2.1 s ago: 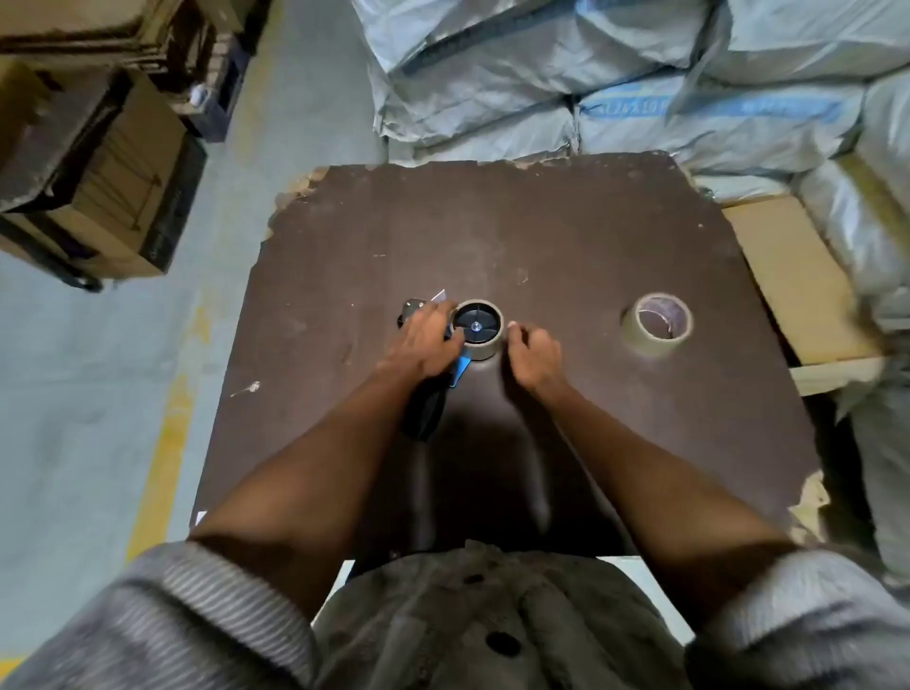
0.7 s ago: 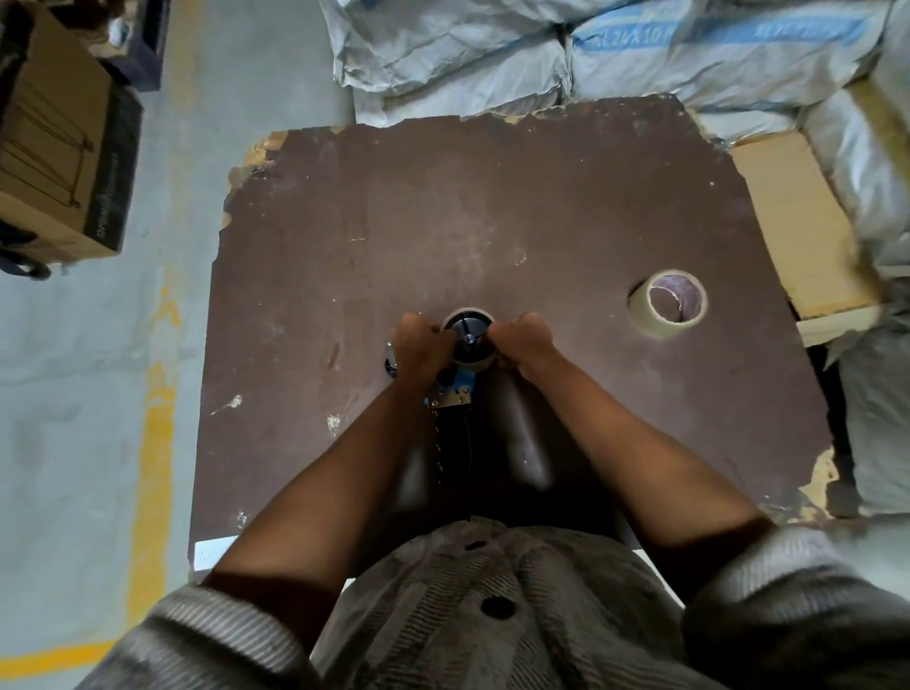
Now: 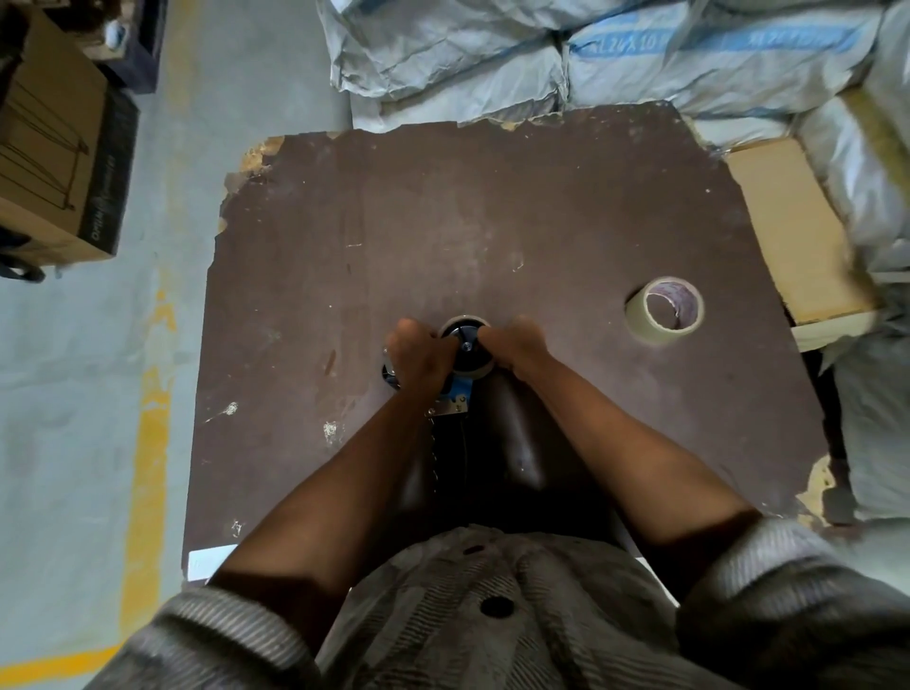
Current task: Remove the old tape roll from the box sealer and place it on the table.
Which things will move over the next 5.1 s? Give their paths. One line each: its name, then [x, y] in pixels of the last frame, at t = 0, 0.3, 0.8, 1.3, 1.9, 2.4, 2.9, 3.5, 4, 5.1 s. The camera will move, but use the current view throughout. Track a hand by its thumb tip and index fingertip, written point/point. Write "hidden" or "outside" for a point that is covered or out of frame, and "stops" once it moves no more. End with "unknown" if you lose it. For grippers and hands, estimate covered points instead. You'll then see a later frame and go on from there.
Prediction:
blue and black tape dispenser: [454, 390] [454, 389] [445, 384] [463, 388] [466, 389] [466, 388] [464, 386] [471, 390] [473, 390] [462, 388]
left hand: [451, 340]/[434, 343] [448, 343]/[431, 341] [451, 331]/[456, 328] [452, 338]/[453, 336] [473, 331]/[455, 323] [473, 330]/[449, 320] [454, 334]/[460, 329] [465, 350]/[464, 359] [466, 348]/[461, 354] [501, 417]/[431, 333]
right hand: [473, 334]/[488, 344] [482, 337]/[501, 345] [476, 357]/[496, 364] [494, 350]/[508, 352] [483, 328]/[506, 337] [489, 332]/[509, 338] [489, 323]/[505, 333] [499, 340]/[511, 347] [499, 341]/[510, 340] [466, 370]/[482, 306]

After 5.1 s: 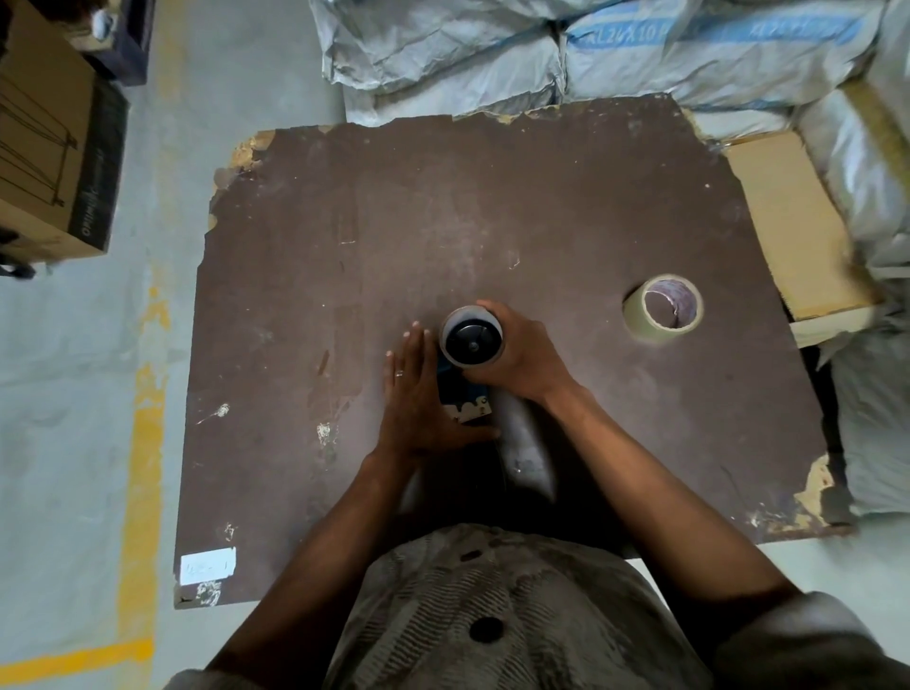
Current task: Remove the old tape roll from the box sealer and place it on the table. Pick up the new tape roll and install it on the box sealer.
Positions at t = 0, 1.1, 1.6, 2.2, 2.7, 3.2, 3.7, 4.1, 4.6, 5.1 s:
blue and black tape dispenser: [458, 388] [464, 389] [462, 385] [478, 383] [460, 385] [460, 385] [460, 385] [461, 386] [458, 385] [438, 343]
thin tape roll with pale core: [472, 339] [484, 337] [480, 341] [538, 346] [734, 445] [748, 460] stops
left hand: [497, 419]/[426, 333] [490, 419]/[430, 329] [494, 420]/[434, 326] [505, 415]/[465, 329] [595, 492]/[601, 432] [600, 501]/[606, 444] [571, 456]/[569, 437] [439, 458]/[448, 449] [404, 449]/[406, 447] [377, 382]/[408, 388]
right hand: [461, 371]/[477, 305] [472, 370]/[482, 316] [470, 371]/[481, 308] [517, 378]/[549, 318] [702, 455]/[757, 431] [707, 471]/[798, 444] [649, 415]/[669, 396] [484, 429]/[480, 438] [445, 430]/[448, 440] [427, 397]/[433, 418]

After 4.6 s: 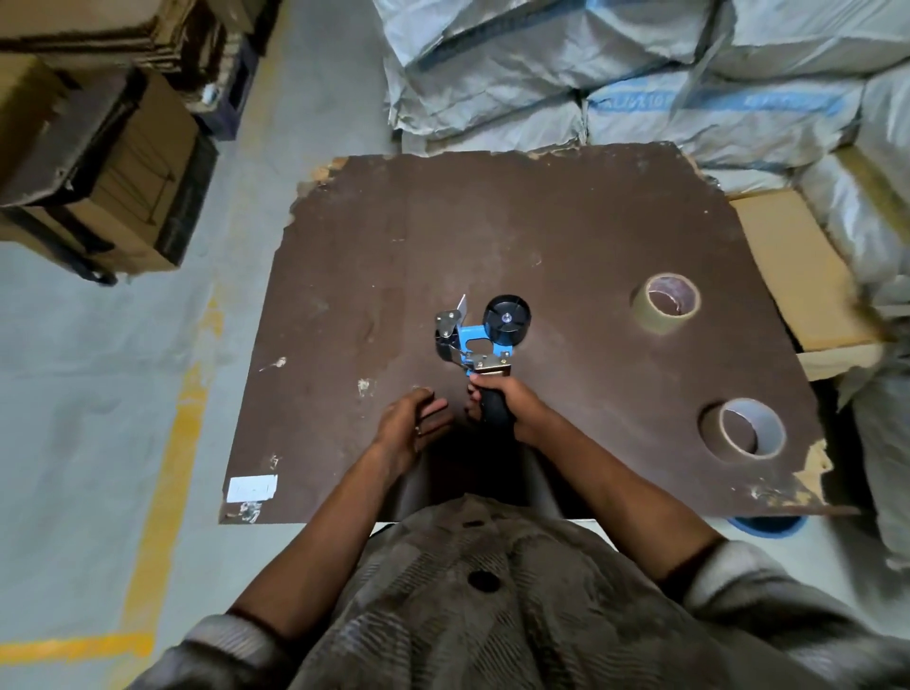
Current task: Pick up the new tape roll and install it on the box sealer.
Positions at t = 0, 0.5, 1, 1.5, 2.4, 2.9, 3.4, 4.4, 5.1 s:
blue and black tape dispenser: [482, 350] [468, 296] [465, 268] [468, 267] [473, 260] [476, 259] [481, 260] [485, 315] [512, 291]
left hand: [433, 392]/[435, 393] [421, 314]/[443, 333] [431, 259]/[456, 284] [442, 260]/[463, 300] [449, 268]/[469, 309] [451, 275]/[472, 309] [461, 285]/[480, 306] [427, 328]/[437, 337] [486, 319]/[490, 333]
right hand: [469, 382]/[472, 389] [460, 326]/[464, 339] [449, 304]/[455, 319] [455, 305]/[458, 319] [459, 303]/[459, 318] [463, 303]/[459, 315] [467, 302]/[465, 316] [476, 363]/[474, 375] [639, 322]/[654, 310]

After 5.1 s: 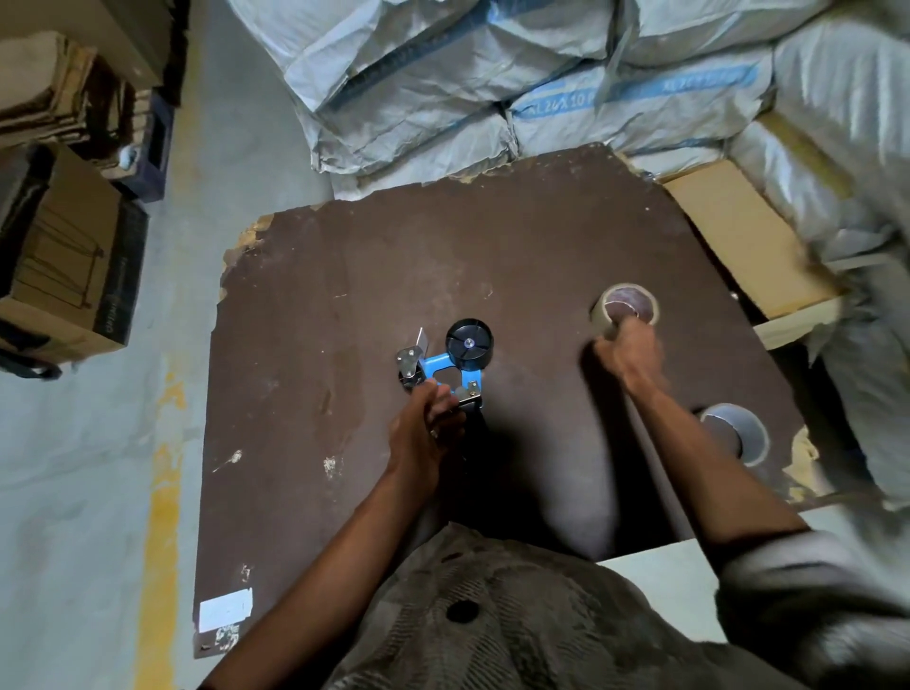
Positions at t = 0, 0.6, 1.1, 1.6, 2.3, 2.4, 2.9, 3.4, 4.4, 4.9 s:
tape roll with pink printed core: [626, 312] [500, 357] [479, 382] [487, 400] [460, 406] [464, 404] [455, 397] [472, 400] [478, 376] [472, 319]
left hand: [440, 383]/[447, 398] [479, 370]/[490, 372] [478, 397]/[490, 381] [478, 400]/[491, 404] [415, 364]/[439, 398] [430, 367]/[446, 368] [438, 374]/[438, 375] [435, 392]/[439, 398] [436, 389]/[443, 392] [435, 358]/[427, 298]
right hand: [602, 342]/[614, 325] [505, 359]/[510, 387] [492, 373]/[491, 380] [494, 355]/[509, 399] [459, 392]/[480, 406] [463, 388]/[484, 406] [462, 403]/[464, 405] [463, 412]/[458, 391] [490, 385]/[466, 330] [468, 354]/[469, 276]

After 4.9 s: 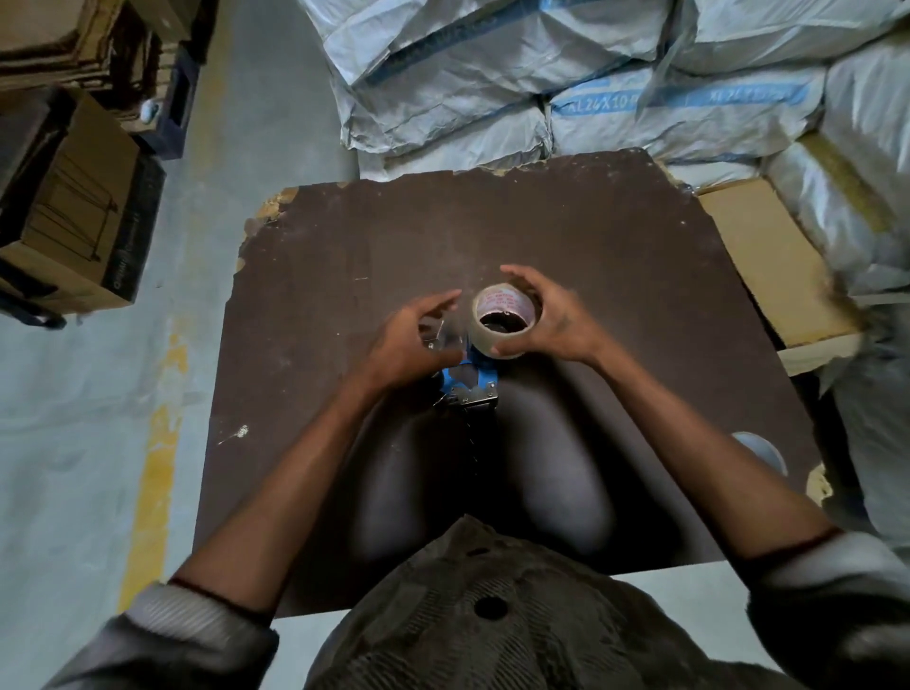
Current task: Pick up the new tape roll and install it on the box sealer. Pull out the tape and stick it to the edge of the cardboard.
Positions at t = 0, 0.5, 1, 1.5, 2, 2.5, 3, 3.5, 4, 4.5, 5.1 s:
tape roll with pink printed core: [502, 320] [490, 328] [487, 330] [490, 333] [489, 337] [491, 339] [490, 342] [490, 342] [490, 343] [480, 340] [479, 340]
left hand: [458, 356]/[455, 293] [484, 367]/[473, 298] [486, 358]/[487, 315] [491, 364]/[487, 319] [491, 368]/[484, 326] [487, 371]/[478, 316] [446, 382]/[435, 363] [468, 371]/[456, 355] [457, 358]/[452, 357] [445, 367]/[438, 366] [437, 385]/[432, 378]
right hand: [493, 355]/[501, 274] [481, 365]/[494, 288] [478, 359]/[490, 321] [486, 363]/[491, 317] [487, 367]/[491, 320] [484, 371]/[494, 316] [516, 387]/[519, 362] [489, 413]/[493, 432] [468, 421]/[471, 421] [473, 418]/[468, 424] [474, 416]/[469, 421]

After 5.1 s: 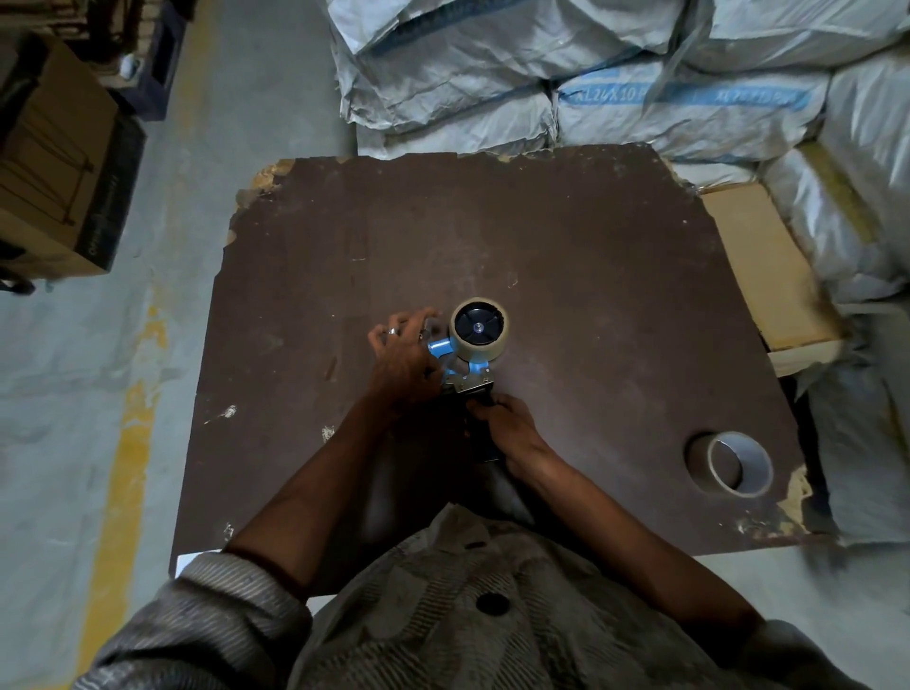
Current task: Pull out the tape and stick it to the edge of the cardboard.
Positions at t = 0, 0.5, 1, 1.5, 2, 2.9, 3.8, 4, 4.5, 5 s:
blue and black tape dispenser: [461, 370] [458, 369] [455, 368] [452, 366] [443, 357] [443, 357] [446, 368] [447, 367] [454, 369] [459, 374]
left hand: [436, 373]/[431, 366] [421, 387]/[416, 378] [409, 386]/[395, 397] [390, 373]/[384, 375] [389, 361]/[384, 367] [393, 365]/[382, 369] [390, 370]/[384, 373] [393, 368]/[389, 371] [400, 358]/[402, 370] [400, 357]/[404, 365]
right hand: [471, 405]/[466, 410] [470, 404]/[467, 405] [468, 403]/[464, 407] [472, 400]/[479, 366] [426, 383]/[434, 376] [424, 381]/[438, 380] [441, 403]/[467, 368] [440, 415]/[445, 415] [467, 396]/[459, 404] [473, 397]/[467, 404]

